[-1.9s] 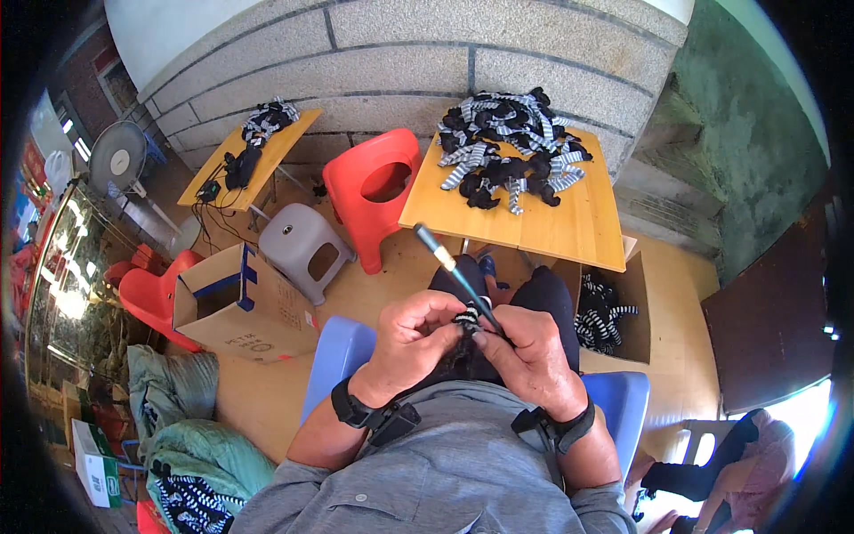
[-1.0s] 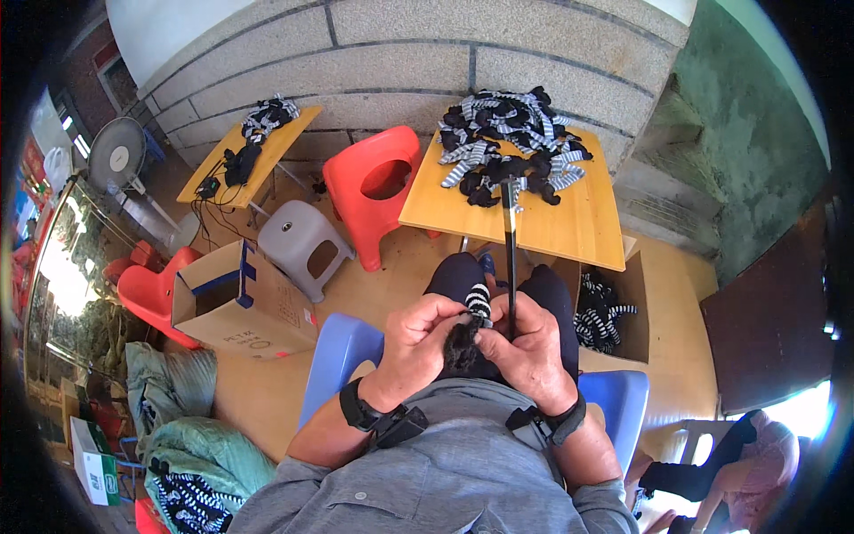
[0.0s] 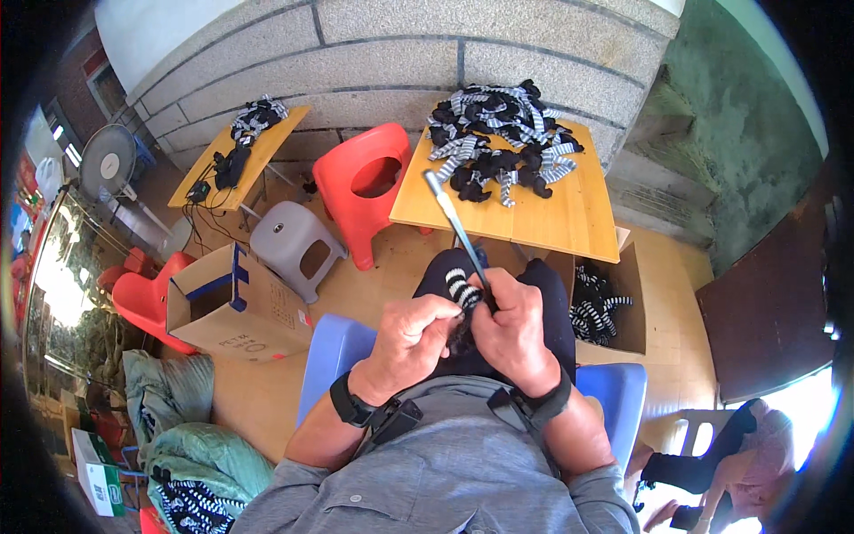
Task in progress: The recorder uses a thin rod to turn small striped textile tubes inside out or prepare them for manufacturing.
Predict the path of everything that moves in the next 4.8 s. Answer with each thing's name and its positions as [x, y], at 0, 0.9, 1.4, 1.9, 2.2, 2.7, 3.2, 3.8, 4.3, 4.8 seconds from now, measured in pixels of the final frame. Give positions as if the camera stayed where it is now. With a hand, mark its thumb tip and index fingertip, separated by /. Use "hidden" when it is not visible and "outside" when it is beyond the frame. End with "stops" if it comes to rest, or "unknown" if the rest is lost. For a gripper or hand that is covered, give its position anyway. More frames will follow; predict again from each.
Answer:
thin black rod with a gold band: [463, 240] [477, 240] [490, 229] [475, 229] [483, 226] [495, 232] [498, 232] [520, 239] [526, 242] [509, 248]
black-and-white striped fabric tube with a black foot: [466, 299] [470, 306] [468, 303] [468, 291] [465, 292] [461, 293] [475, 294] [486, 298] [486, 304] [479, 316]
left hand: [450, 315]/[458, 317] [456, 314]/[455, 315] [466, 332]/[460, 333] [463, 307]/[462, 292] [460, 312]/[463, 286] [447, 308]/[447, 299] [462, 305]/[464, 294] [471, 311]/[475, 296] [468, 309]/[469, 303] [476, 321]/[477, 316]
right hand: [477, 300]/[471, 292] [484, 316]/[472, 292] [472, 305]/[474, 290] [474, 294]/[478, 284] [475, 295]/[480, 286] [465, 306]/[470, 300] [470, 311]/[486, 302] [478, 319]/[495, 309] [493, 325]/[496, 317] [479, 329]/[488, 317]

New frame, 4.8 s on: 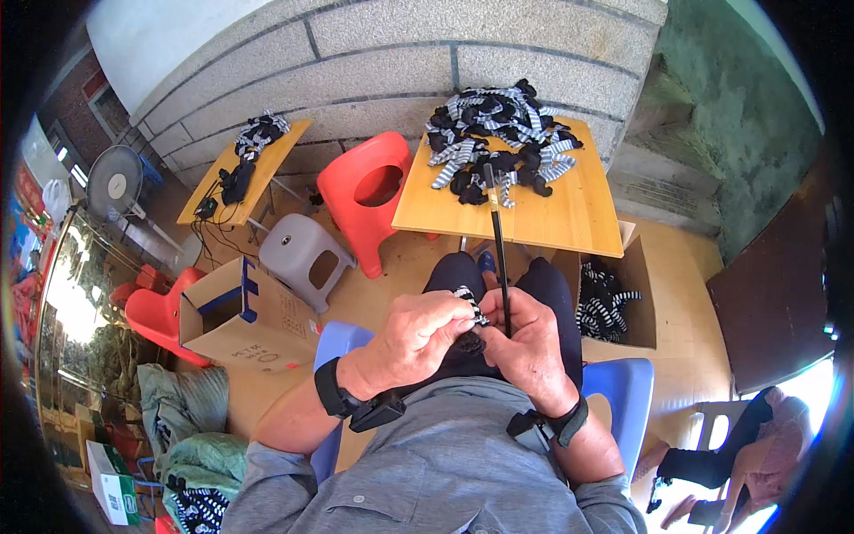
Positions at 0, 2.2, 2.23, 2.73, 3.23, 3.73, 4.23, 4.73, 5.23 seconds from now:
thin black rod with a gold band: [499, 247] [518, 225] [518, 225] [512, 234] [504, 234] [510, 230] [482, 238] [513, 222] [447, 229]
black-and-white striped fabric tube with a black foot: [471, 315] [471, 276] [471, 276] [462, 276] [468, 286] [464, 284] [469, 299] [461, 278] [414, 261]
left hand: [468, 320]/[468, 315] [464, 302]/[457, 280] [466, 303]/[458, 279] [449, 288]/[452, 277] [471, 308]/[463, 285] [457, 306]/[452, 304] [465, 329]/[455, 324] [436, 288]/[443, 294] [388, 218]/[408, 231]
right hand: [473, 328]/[482, 316] [480, 284]/[480, 284] [480, 285]/[480, 286] [468, 304]/[481, 302] [478, 302]/[480, 303] [476, 297]/[477, 306] [478, 312]/[476, 306] [474, 287]/[475, 293] [454, 300]/[453, 314]

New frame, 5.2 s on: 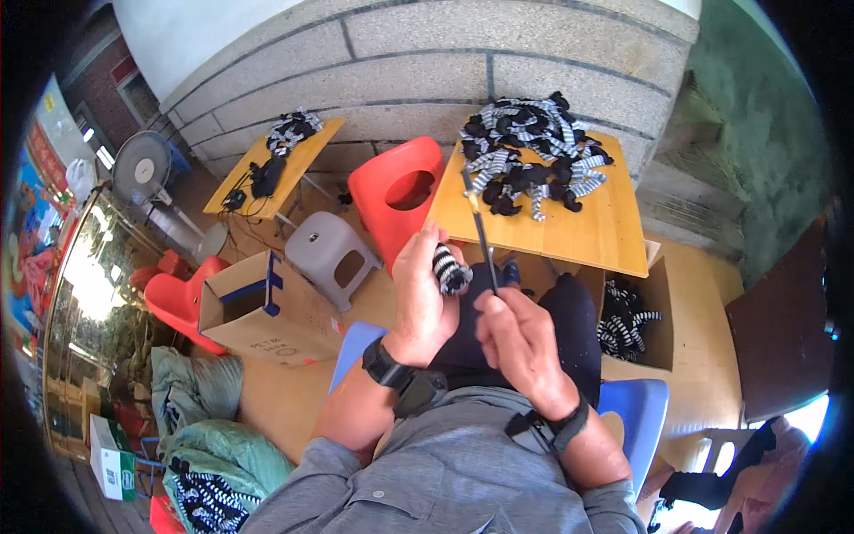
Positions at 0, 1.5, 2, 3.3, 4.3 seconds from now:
thin black rod with a gold band: [483, 240] [452, 308] [441, 307] [486, 266] [497, 262]
black-and-white striped fabric tube with a black foot: [448, 270] [395, 252] [380, 238] [434, 186] [460, 210]
left hand: [426, 225]/[444, 239] [401, 226]/[393, 220] [408, 229]/[394, 222] [443, 171]/[461, 206] [499, 217]/[493, 237]
right hand: [486, 310]/[483, 324] [478, 357]/[474, 367] [464, 358]/[464, 370] [498, 303]/[496, 301] [502, 275]/[502, 279]

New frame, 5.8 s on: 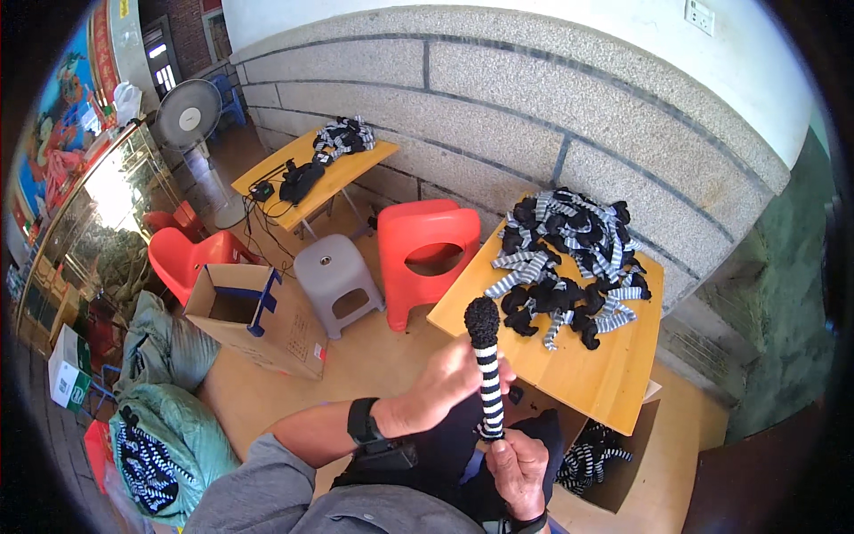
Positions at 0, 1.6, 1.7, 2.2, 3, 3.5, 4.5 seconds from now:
black-and-white striped fabric tube with a black foot: [488, 370] [476, 364] [472, 363] [467, 359] [468, 386] [457, 376] [440, 372]
left hand: [484, 372]/[502, 368] [453, 310]/[472, 295] [451, 301]/[472, 287] [428, 288]/[456, 288] [461, 366]/[460, 394] [446, 360]/[444, 392] [417, 357]/[425, 337]
right hand: [498, 441]/[491, 456] [499, 451]/[488, 462] [498, 453]/[489, 463] [496, 456]/[492, 475] [474, 458]/[458, 472] [469, 440]/[462, 453] [503, 446]/[492, 456]

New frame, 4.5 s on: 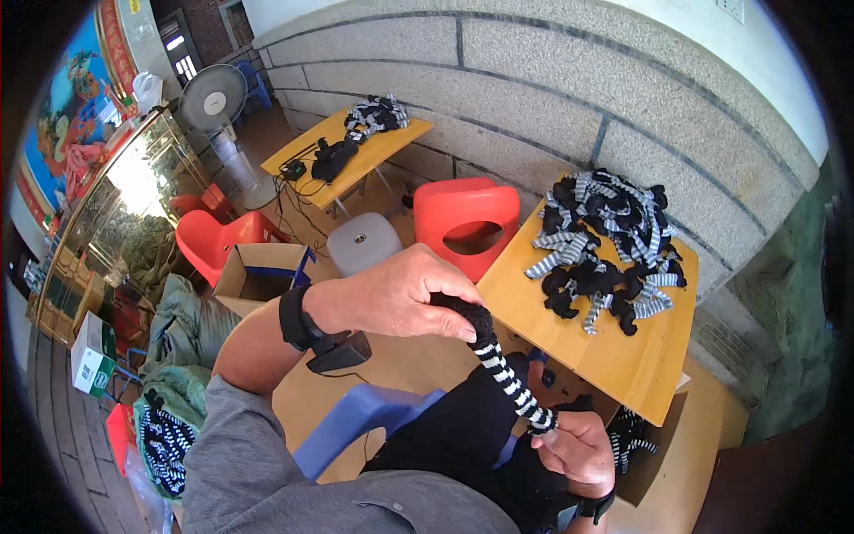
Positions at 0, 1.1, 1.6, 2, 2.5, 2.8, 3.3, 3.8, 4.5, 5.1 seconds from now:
black-and-white striped fabric tube with a black foot: [490, 354] [550, 358] [537, 354] [522, 345] [522, 360] [543, 333] [544, 336] [530, 329] [538, 335] [546, 325]
left hand: [469, 338]/[478, 316] [537, 357]/[542, 364] [527, 349]/[519, 362] [506, 312]/[514, 312] [508, 331]/[524, 335] [522, 309]/[530, 320] [528, 322]/[524, 350] [494, 284]/[509, 279] [513, 287]/[519, 297] [520, 305]/[531, 323]
right hand: [548, 433]/[536, 443] [559, 441]/[533, 455] [531, 434]/[516, 435] [540, 413]/[537, 418] [584, 414]/[581, 416] [571, 402]/[567, 407] [537, 406]/[527, 410] [545, 397]/[548, 410] [585, 396]/[595, 408] [558, 391]/[554, 397]

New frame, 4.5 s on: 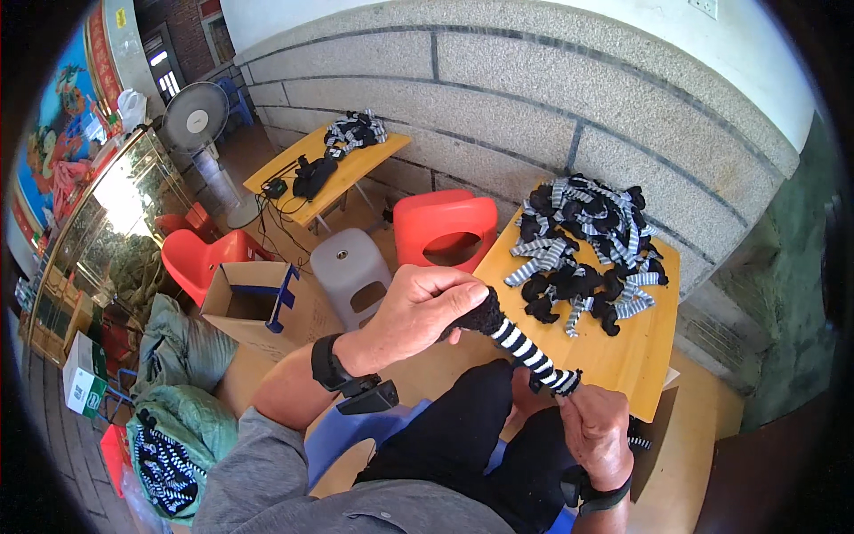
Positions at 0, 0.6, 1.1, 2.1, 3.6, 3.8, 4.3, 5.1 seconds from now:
black-and-white striped fabric tube with a black foot: [512, 339] [521, 330] [508, 339] [520, 356] [527, 353] [523, 343] [499, 347] [526, 403]
left hand: [485, 295]/[492, 304] [492, 311]/[504, 328] [481, 299]/[489, 296] [489, 316]/[515, 283] [518, 369]/[503, 388] [505, 351]/[493, 362] [493, 294]/[497, 307] [532, 359]/[515, 355]
right hand: [565, 396]/[575, 407] [538, 393]/[535, 399] [541, 400]/[548, 409] [547, 426]/[538, 434] [532, 410]/[518, 426] [535, 402]/[524, 423] [524, 423]/[522, 434] [527, 419]/[535, 430]

